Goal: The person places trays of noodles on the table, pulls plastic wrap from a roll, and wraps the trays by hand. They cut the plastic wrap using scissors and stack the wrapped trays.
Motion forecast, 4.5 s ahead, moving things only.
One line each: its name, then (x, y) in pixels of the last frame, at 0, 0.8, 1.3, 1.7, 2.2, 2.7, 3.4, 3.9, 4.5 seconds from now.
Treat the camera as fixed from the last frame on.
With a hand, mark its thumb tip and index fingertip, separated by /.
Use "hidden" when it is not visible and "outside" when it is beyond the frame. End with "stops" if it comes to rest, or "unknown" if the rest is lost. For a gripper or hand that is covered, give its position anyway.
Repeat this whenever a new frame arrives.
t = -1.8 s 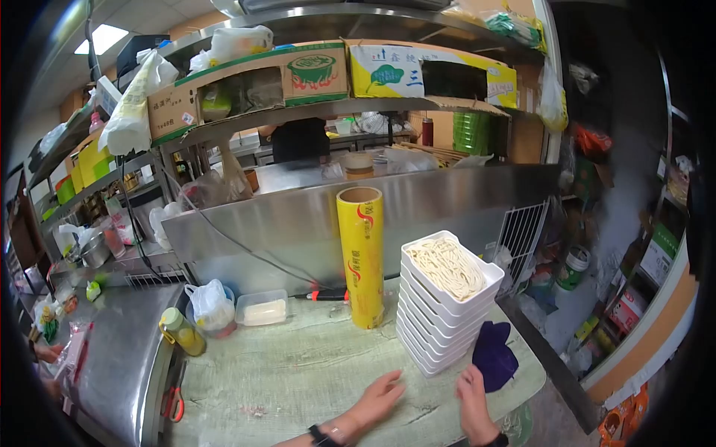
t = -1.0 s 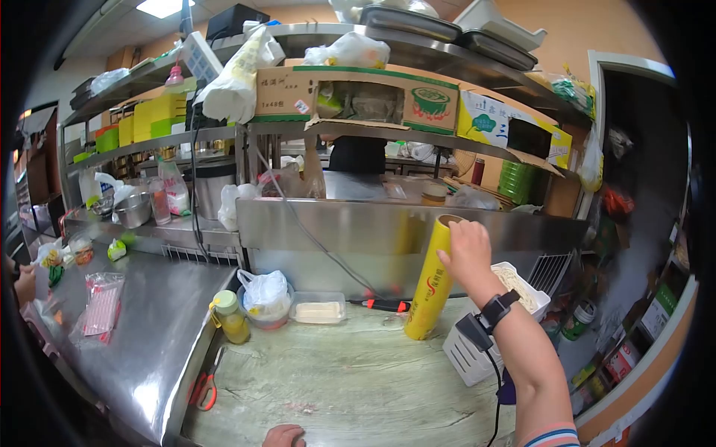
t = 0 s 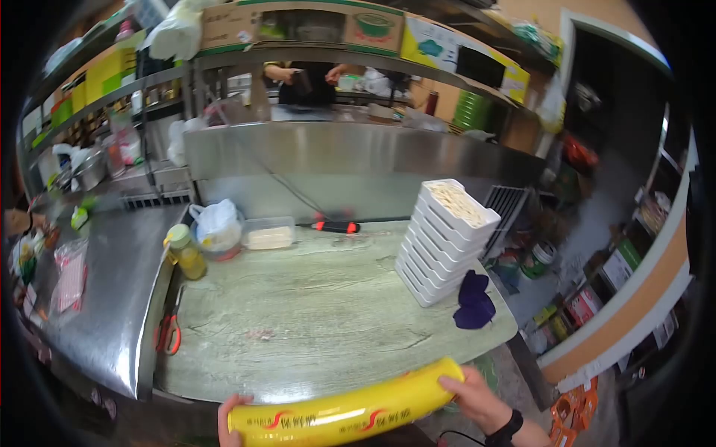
yellow roll of plastic wrap: (349, 413) (355, 431) (340, 419) (287, 430) (284, 431) (288, 431) (351, 433) stops
white tray of noodles: (459, 207) (461, 206) (457, 207) (458, 202) (372, 276) (310, 332) (292, 340) (324, 286) (333, 293)
white tray of noodles: (451, 225) (455, 225) (447, 219) (448, 212) (361, 299) (316, 351) (297, 360) (304, 344) (304, 344)
left hand: (226, 408)/(232, 395) (268, 435)/(272, 429) (262, 438)/(264, 430) (266, 435)/(266, 427) (265, 432)/(267, 425) (266, 434)/(266, 426) (265, 437)/(264, 428) (251, 428)/(248, 417) (244, 438)/(240, 430)
right hand: (440, 379)/(429, 374) (463, 246)/(509, 207) (464, 242)/(487, 211) (476, 231)/(497, 204) (394, 329)/(413, 275) (340, 367)/(342, 321) (313, 377)/(288, 321) (333, 313)/(321, 262) (423, 389)/(430, 385)

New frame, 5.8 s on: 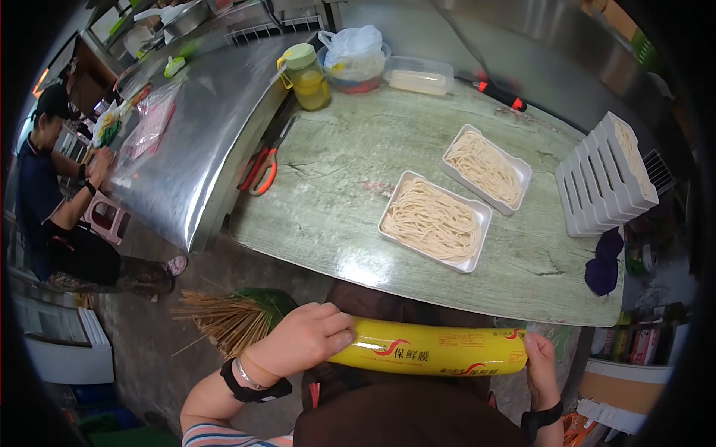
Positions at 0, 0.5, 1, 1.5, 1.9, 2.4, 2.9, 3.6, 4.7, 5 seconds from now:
yellow roll of plastic wrap: (425, 350) (426, 343) (418, 347) (408, 434) (515, 391) (470, 350) (430, 345) (445, 352) stops
white tray of noodles: (435, 220) (435, 220) (435, 220) (435, 220) (435, 220) (438, 223) (463, 252) stops
left hand: (338, 344)/(353, 334) (335, 341)/(333, 336) (310, 341)/(306, 325) (387, 435)/(391, 417) (336, 328)/(334, 288) (400, 185)/(402, 170) (391, 206)/(398, 191) (365, 349)/(365, 328) (460, 360)/(467, 346) (449, 369)/(450, 355)
right hand: (527, 336)/(516, 342) (520, 356)/(516, 357) (520, 357)/(519, 357) outside/(413, 426) (615, 375)/(625, 376) (567, 358)/(558, 355) (529, 340)/(520, 342) (511, 344)/(516, 332) (502, 379)/(501, 372) (500, 380)/(502, 373)

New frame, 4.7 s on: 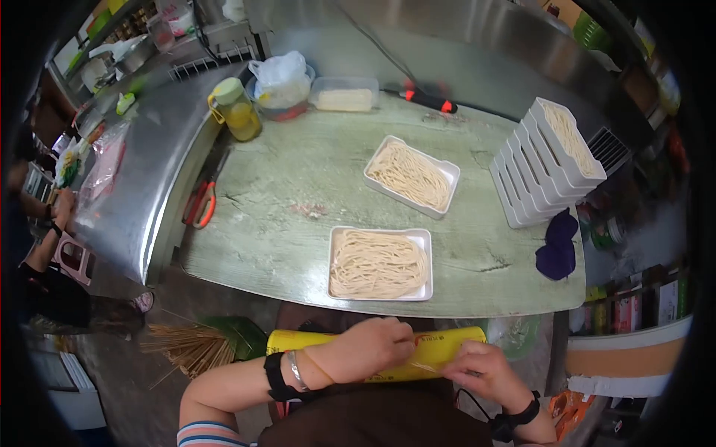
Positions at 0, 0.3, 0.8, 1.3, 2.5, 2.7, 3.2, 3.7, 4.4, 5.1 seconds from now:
yellow roll of plastic wrap: (380, 358) (384, 353) (380, 352) (379, 353) (382, 365) (376, 361) (374, 351) (371, 339) (375, 354) (373, 368)
white tray of noodles: (380, 264) (380, 264) (380, 264) (380, 264) (380, 264) (380, 264) (380, 264) (380, 264) (382, 280) (386, 304)
left hand: (401, 365)/(407, 350) (391, 374)/(390, 360) (346, 368)/(346, 356) (318, 372)/(323, 363) (268, 378)/(273, 374) (264, 388)/(268, 385) (241, 371)/(237, 372) (283, 252)/(258, 244) (331, 213)/(321, 226) (333, 237)/(327, 247)
right hand: (450, 379)/(447, 372) (448, 379)/(449, 372) (452, 382)/(453, 375) (453, 373)/(454, 368) (504, 364)/(502, 367) (505, 384)/(511, 382) (547, 355)/(544, 358) (484, 241)/(494, 227) (435, 215)/(437, 217) (439, 244)/(439, 248)

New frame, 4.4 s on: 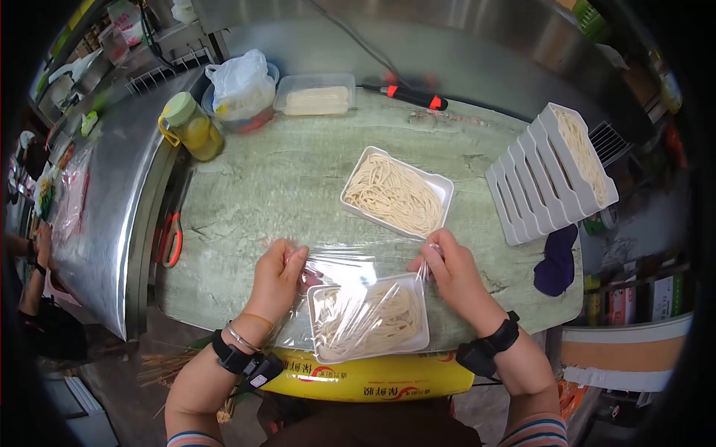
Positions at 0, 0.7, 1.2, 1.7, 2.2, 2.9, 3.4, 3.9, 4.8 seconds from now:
white tray of noodles: (368, 318) (374, 343) (372, 346) (370, 348) (360, 404) (370, 445) (369, 434) (358, 431) (357, 436)
left hand: (305, 251)/(295, 266) (310, 280)/(304, 292) (303, 327)/(317, 327) (307, 319)/(324, 334) (315, 393)/(321, 376) (352, 427)/(369, 409) (331, 411)/(347, 391) (323, 418)/(338, 393) (318, 426)/(336, 399)
right hand: (425, 249)/(428, 250) (430, 281)/(430, 284) (432, 319)/(419, 320) (425, 309)/(401, 322) (413, 366)/(390, 380) (426, 412)/(414, 422) (436, 408)/(437, 400) (450, 368)/(434, 380) (463, 354)/(447, 349)

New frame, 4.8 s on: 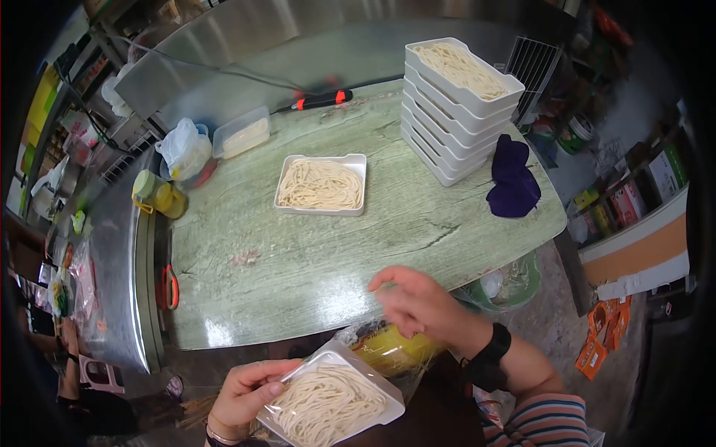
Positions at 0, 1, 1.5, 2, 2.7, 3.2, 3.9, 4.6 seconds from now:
white tray of noodles: (330, 399) (330, 393) (331, 396) (333, 395) (342, 407) (324, 411) (333, 413) (328, 407)
left hand: (282, 386)/(295, 362) (283, 381)/(295, 357) (285, 381)/(298, 359) (285, 385)/(297, 361) (314, 395)/(332, 333) (316, 400)/(327, 328) (308, 406)/(331, 354) (303, 392)/(333, 352)
right hand: (387, 290)/(376, 291) (379, 334)/(376, 353) (387, 307)/(379, 314) (363, 305)/(363, 309) (339, 381)/(315, 382) (347, 330)/(342, 332) (372, 378)/(368, 376) (359, 356)/(351, 349)

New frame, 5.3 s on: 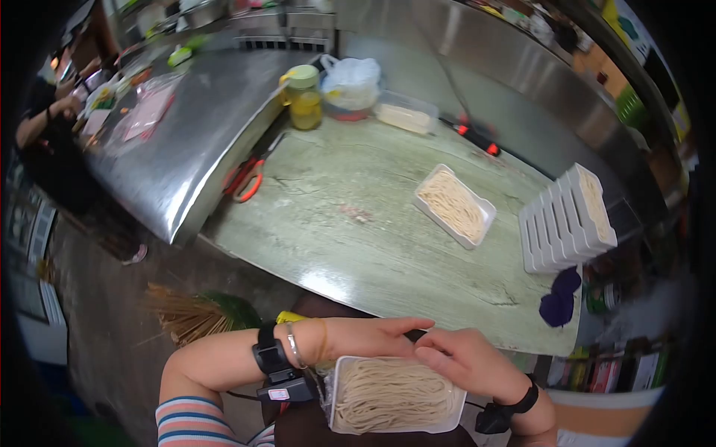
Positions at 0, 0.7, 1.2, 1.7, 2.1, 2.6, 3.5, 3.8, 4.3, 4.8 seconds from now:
white tray of noodles: (396, 394) (402, 366) (396, 364) (393, 363) (392, 354) (380, 351) (377, 358) (367, 352) (361, 334) (354, 314)
orange-handled scissors: (248, 175) (248, 175) (248, 175) (248, 175) (248, 175) (248, 175) (248, 175) (248, 175) (248, 175) (337, 213)
left hand: (419, 350)/(429, 329) (329, 331)/(340, 321) (318, 307)/(335, 317) (302, 314)/(309, 318) (321, 286)/(325, 296) (372, 297)/(378, 302) (356, 336)/(352, 294) (346, 311)/(359, 305) (342, 299)/(353, 299) (338, 295)/(346, 300)
right hand: (422, 356)/(420, 348) (441, 328)/(431, 334) (436, 329)/(428, 331) (432, 328)/(426, 330) (438, 323)/(431, 325) (426, 323)/(417, 325) (415, 325)/(413, 325) (405, 319)/(404, 320) (252, 219)/(242, 200) (324, 220)/(354, 199)

